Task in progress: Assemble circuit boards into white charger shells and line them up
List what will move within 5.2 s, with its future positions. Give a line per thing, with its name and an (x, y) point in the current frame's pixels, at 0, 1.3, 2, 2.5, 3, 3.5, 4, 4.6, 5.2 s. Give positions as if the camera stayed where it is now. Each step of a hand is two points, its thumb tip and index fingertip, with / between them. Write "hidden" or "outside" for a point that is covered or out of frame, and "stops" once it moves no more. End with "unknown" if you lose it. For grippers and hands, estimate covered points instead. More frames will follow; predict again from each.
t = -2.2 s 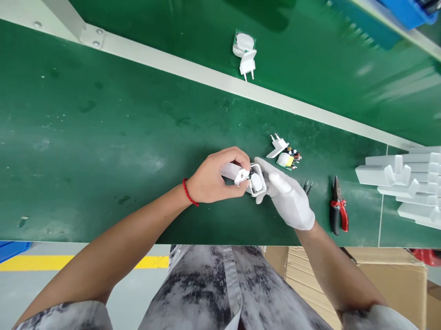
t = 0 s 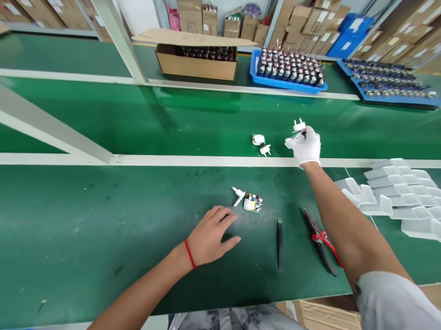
white charger shell with circuit board: (299, 135) (353, 150) (353, 150) (353, 150) (353, 150) (353, 150) (353, 150) hidden hidden
green circuit board with plug: (259, 141) (294, 135) (398, 217) (274, 247) (257, 256) (249, 250) (246, 248) (242, 249) (242, 249)
white charger shell: (347, 188) (347, 188) (320, 201) (231, 244) (239, 247) (244, 244) (242, 246) (245, 249) (247, 251)
left hand: (236, 234)/(238, 218) (287, 227)/(287, 215) (342, 219)/(340, 195) (243, 261)/(226, 242) (241, 277)/(231, 236) (248, 263)/(239, 235) stops
right hand: (287, 140)/(293, 132) (296, 139)/(301, 138) (403, 232)/(412, 204) (279, 274)/(276, 237) (253, 273)/(253, 248) (248, 255)/(249, 245) (244, 256)/(248, 244) (240, 249)/(249, 249) (238, 253)/(250, 248)

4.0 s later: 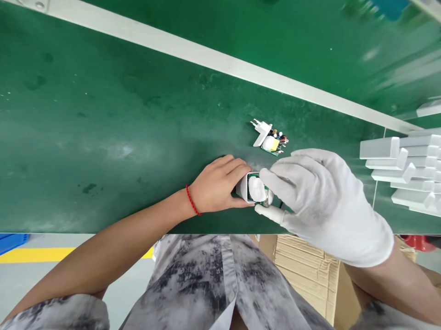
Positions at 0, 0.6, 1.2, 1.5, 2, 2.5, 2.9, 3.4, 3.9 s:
green circuit board with plug: (258, 189) (255, 188) (257, 188) (256, 188) (255, 187) (255, 188) (272, 185) (255, 185) (253, 186)
white charger shell: (244, 187) (246, 189) (248, 192) (248, 192) (248, 190) (251, 190) (266, 189) (247, 186) (247, 188)
left hand: (255, 202)/(252, 175) (253, 201)/(251, 174) (253, 202)/(251, 174) (254, 203)/(251, 174) (253, 202)/(251, 174) (258, 210)/(259, 166) (275, 187)/(277, 180) (254, 193)/(265, 174) (248, 186)/(255, 175)
right hand: (258, 196)/(266, 185) (259, 188)/(267, 190) (257, 192)/(271, 189) (255, 194)/(272, 195) (252, 191)/(266, 188) (280, 199)/(300, 155) (273, 200)/(274, 165) (250, 189)/(247, 168) (259, 184)/(245, 168)

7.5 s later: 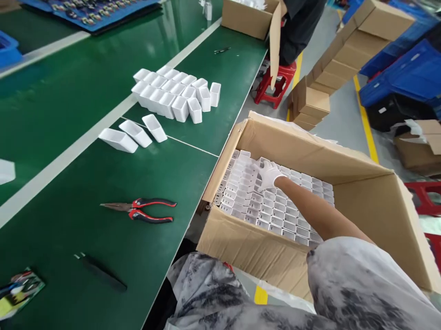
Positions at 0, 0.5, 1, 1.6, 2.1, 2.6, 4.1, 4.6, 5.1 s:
row of white charger shells: (256, 174) (262, 173) outside outside outside stops

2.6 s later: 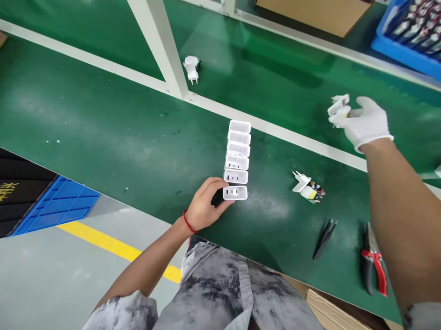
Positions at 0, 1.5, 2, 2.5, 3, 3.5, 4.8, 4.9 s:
white charger shell: (235, 192) (275, 208) (275, 209) (275, 209) (279, 209) (290, 212) stops
green circuit board with plug: (340, 112) (294, 209) (290, 207) (287, 205) (284, 203) (289, 206) (285, 204) (284, 205)
left hand: (232, 197)/(229, 186) (282, 223)/(286, 200) (282, 220)/(286, 200) (283, 218)/(287, 200) (286, 234)/(293, 194) (290, 213)/(282, 198) (294, 214)/(277, 199) (294, 215)/(277, 198)
right hand: (338, 100)/(333, 95) (283, 229)/(338, 192) (282, 228)/(326, 192) unknown

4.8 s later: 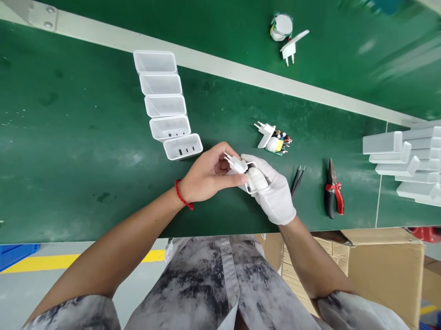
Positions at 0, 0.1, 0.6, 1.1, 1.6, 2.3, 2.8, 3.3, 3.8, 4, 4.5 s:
white charger shell: (252, 179) (252, 179) (254, 176) (253, 178) (308, 68) (389, 79) stops
green circuit board with plug: (244, 171) (243, 172) (245, 171) (246, 175) (312, 48) hidden hidden hidden hidden hidden hidden
white charger shell: (183, 147) (183, 147) (183, 147) (183, 147) (183, 147) (183, 147) (233, 171) (257, 186) (249, 183) (244, 187) (241, 183)
green circuit board with plug: (283, 29) (283, 29) (283, 29) (283, 29) (283, 29) (342, 50) (408, 74) hidden (328, 204) (319, 202) (295, 205)
left hand: (257, 181)/(236, 165) (257, 181)/(236, 165) (256, 185)/(238, 167) (247, 188)/(239, 169) (248, 178)/(251, 157) (176, 169)/(172, 161) (232, 191)/(222, 180) (253, 199)/(273, 167) (250, 210)/(254, 161) (245, 199)/(236, 179) (240, 197)/(244, 161)
right hand: (248, 168)/(239, 157) (251, 168)/(240, 156) (251, 167)/(243, 156) (248, 183)/(250, 146) (276, 92)/(312, 22) unknown

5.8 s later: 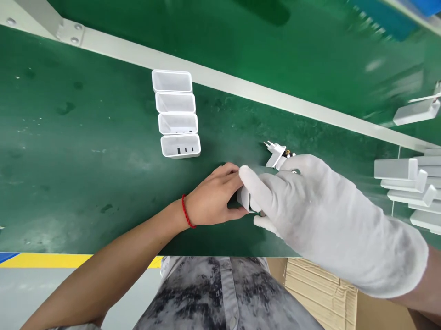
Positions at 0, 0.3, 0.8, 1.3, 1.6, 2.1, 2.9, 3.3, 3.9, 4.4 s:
white charger shell: (245, 198) (251, 196) (260, 199) (260, 193) (260, 191) (261, 192) (260, 190) (264, 190) (279, 182) (333, 125)
green circuit board with plug: (254, 202) (258, 195) (258, 189) (253, 191) (252, 190) (255, 190) (253, 187) (256, 189) (304, 140) (358, 86)
left hand: (247, 207)/(254, 186) (252, 215)/(259, 178) (268, 201)/(261, 186) (255, 206)/(248, 186) (253, 202)/(246, 185) (254, 203)/(244, 186) (254, 201)/(243, 185) (260, 204)/(245, 185) (253, 197)/(251, 163) (251, 178)/(253, 177)
right hand: (256, 202)/(234, 180) (274, 225)/(285, 168) (261, 207)/(255, 182) (258, 188)/(247, 172) (265, 188)/(249, 175) (266, 181)/(251, 173) (260, 184)/(249, 171) (274, 177)/(254, 169) (282, 181)/(271, 151) (365, 93)/(315, 103)

